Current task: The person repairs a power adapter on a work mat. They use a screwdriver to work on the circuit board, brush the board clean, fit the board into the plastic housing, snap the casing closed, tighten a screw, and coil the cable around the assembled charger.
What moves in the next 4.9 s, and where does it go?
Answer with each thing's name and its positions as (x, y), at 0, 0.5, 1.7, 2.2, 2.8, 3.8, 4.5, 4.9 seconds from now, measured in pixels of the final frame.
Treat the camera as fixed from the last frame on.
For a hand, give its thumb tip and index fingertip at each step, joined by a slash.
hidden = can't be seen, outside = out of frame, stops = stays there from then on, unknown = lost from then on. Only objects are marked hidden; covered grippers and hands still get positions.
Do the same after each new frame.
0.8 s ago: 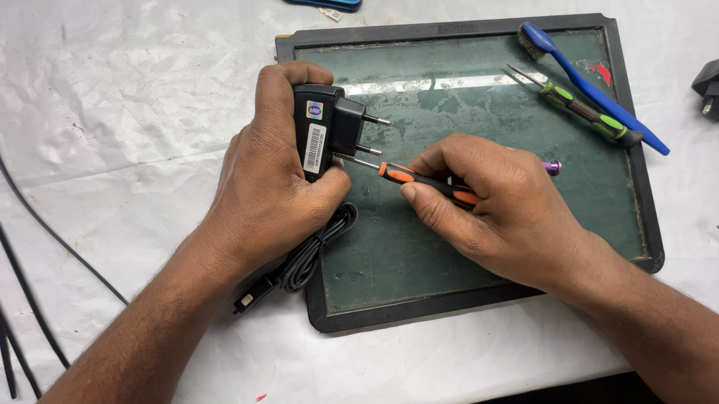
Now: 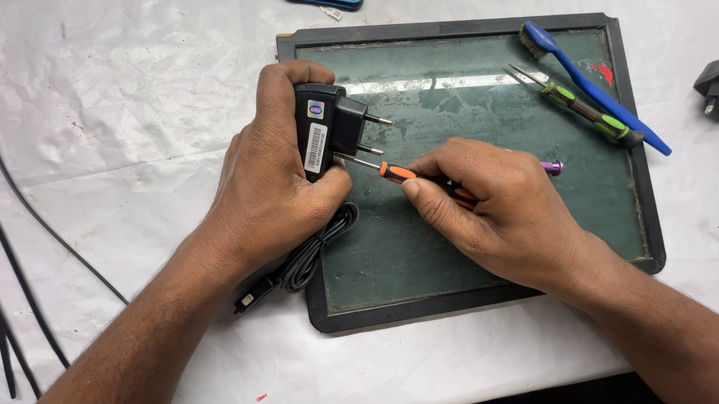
black power adapter with bundled cable: (325, 132) (326, 133) (332, 120) (326, 114) (327, 105) (317, 108) (384, 194) (407, 210)
orange and black screwdriver: (411, 177) (415, 179) (424, 167) (429, 164) (494, 82) (505, 93) stops
left hand: (330, 173)/(317, 81) (331, 174)/(316, 82) (327, 118)/(333, 68) (320, 109)/(324, 62) (329, 123)/(309, 46) (341, 142)/(286, 57) (365, 173)/(379, 162) (409, 235)/(405, 201)
right hand: (410, 193)/(413, 185) (410, 200)/(417, 175) (428, 181)/(427, 167) (435, 180)/(434, 161) (499, 89)/(500, 76) (423, 178)/(434, 161) (429, 196)/(445, 210) (444, 174)/(451, 172)

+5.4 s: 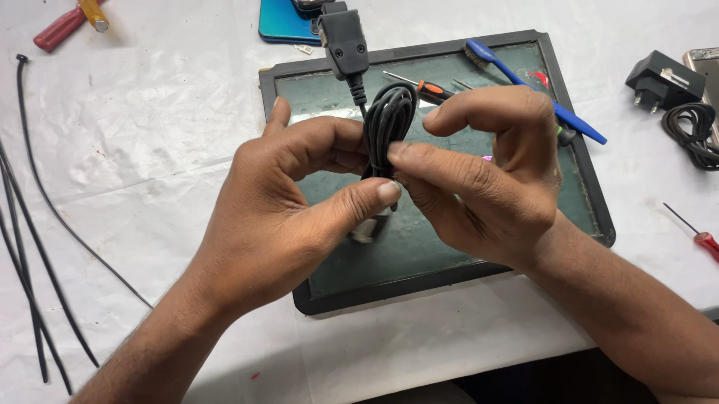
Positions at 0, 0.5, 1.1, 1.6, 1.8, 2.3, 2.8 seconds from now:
black power adapter with bundled cable: (377, 185) (371, 206) (353, 221) (351, 227) stops
left hand: (393, 197)/(391, 165) (389, 172)/(387, 136) (383, 189)/(380, 153) (370, 175)/(372, 150) (375, 182)/(376, 153) (362, 169)/(367, 149) (375, 177)/(360, 152)
right hand: (390, 171)/(399, 156) (412, 152)/(411, 127) (407, 170)/(404, 182) (378, 166)/(391, 152) (398, 162)/(407, 165) (389, 159)/(395, 144) (402, 163)/(402, 159)

